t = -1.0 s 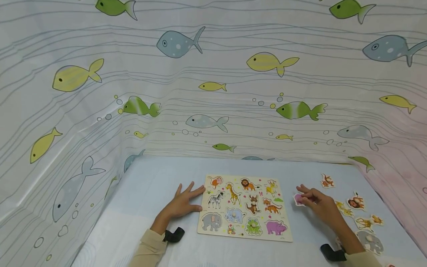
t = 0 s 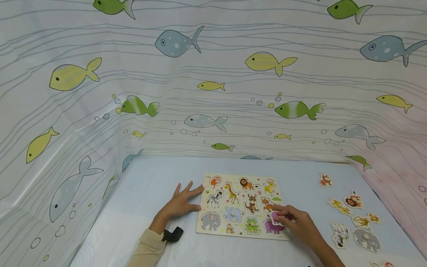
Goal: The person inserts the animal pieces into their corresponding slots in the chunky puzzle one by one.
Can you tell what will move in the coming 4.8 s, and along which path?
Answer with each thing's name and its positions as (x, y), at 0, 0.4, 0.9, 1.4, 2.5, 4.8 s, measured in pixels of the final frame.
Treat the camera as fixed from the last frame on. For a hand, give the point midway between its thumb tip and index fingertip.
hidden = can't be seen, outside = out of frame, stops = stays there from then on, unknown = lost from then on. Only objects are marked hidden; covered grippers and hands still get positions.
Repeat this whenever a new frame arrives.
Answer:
purple hippo puzzle piece: (278, 217) (275, 220) (273, 224) stops
right hand: (274, 219) (270, 222) (267, 225) (265, 222) (277, 210) unknown

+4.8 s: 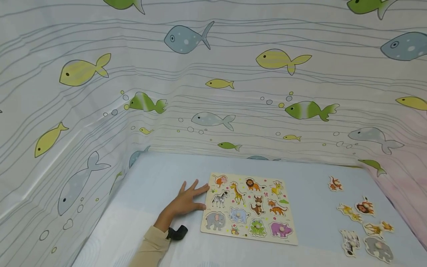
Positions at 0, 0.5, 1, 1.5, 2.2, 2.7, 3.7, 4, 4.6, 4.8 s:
orange monkey puzzle piece: hidden hidden (383, 247) (323, 212) (267, 182) (242, 177) (217, 180) stops

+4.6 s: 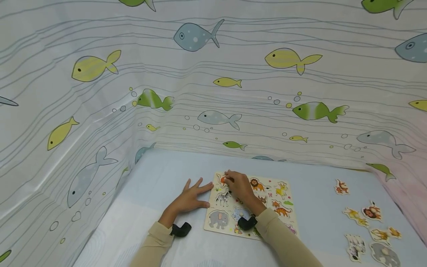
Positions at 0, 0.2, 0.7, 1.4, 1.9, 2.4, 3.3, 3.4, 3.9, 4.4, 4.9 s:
right hand: (220, 179) (220, 179) (220, 178) (222, 171) (247, 169) (275, 167) (318, 171) (324, 171) (345, 175) (343, 180) (337, 182)

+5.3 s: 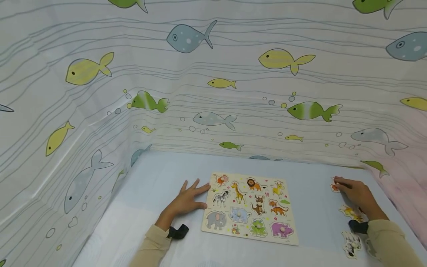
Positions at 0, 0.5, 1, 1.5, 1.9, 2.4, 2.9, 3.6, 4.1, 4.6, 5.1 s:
orange tiger puzzle piece: (336, 185) (337, 185) (337, 185) (334, 187) (332, 182) (323, 185) (315, 187) (294, 196) (283, 201) (277, 204) (276, 204)
right hand: (332, 182) (333, 181) (333, 184) (332, 186) (331, 184) (318, 185) (310, 189) (290, 198) (279, 202) (273, 204) (270, 207)

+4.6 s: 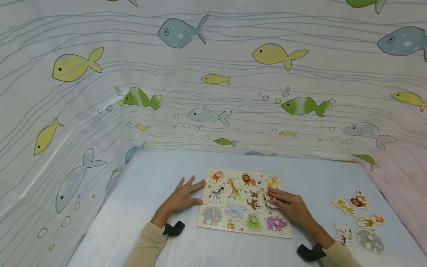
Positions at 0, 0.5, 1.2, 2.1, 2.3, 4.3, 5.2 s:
right hand: (268, 199) (265, 202) (264, 201) (287, 190) (305, 191) unknown

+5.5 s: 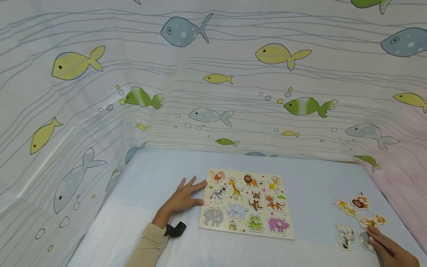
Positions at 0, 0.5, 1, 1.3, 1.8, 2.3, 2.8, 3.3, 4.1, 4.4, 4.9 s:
gray elephant puzzle piece: (370, 241) (371, 239) (361, 226) (342, 214) (302, 205) (270, 203) (247, 204) (228, 207) (214, 215) (213, 216) (212, 218)
right hand: (368, 234) (376, 232) (359, 219) (338, 209) (297, 203) (265, 201) (240, 202) (220, 206) (206, 213) (205, 214) (203, 215)

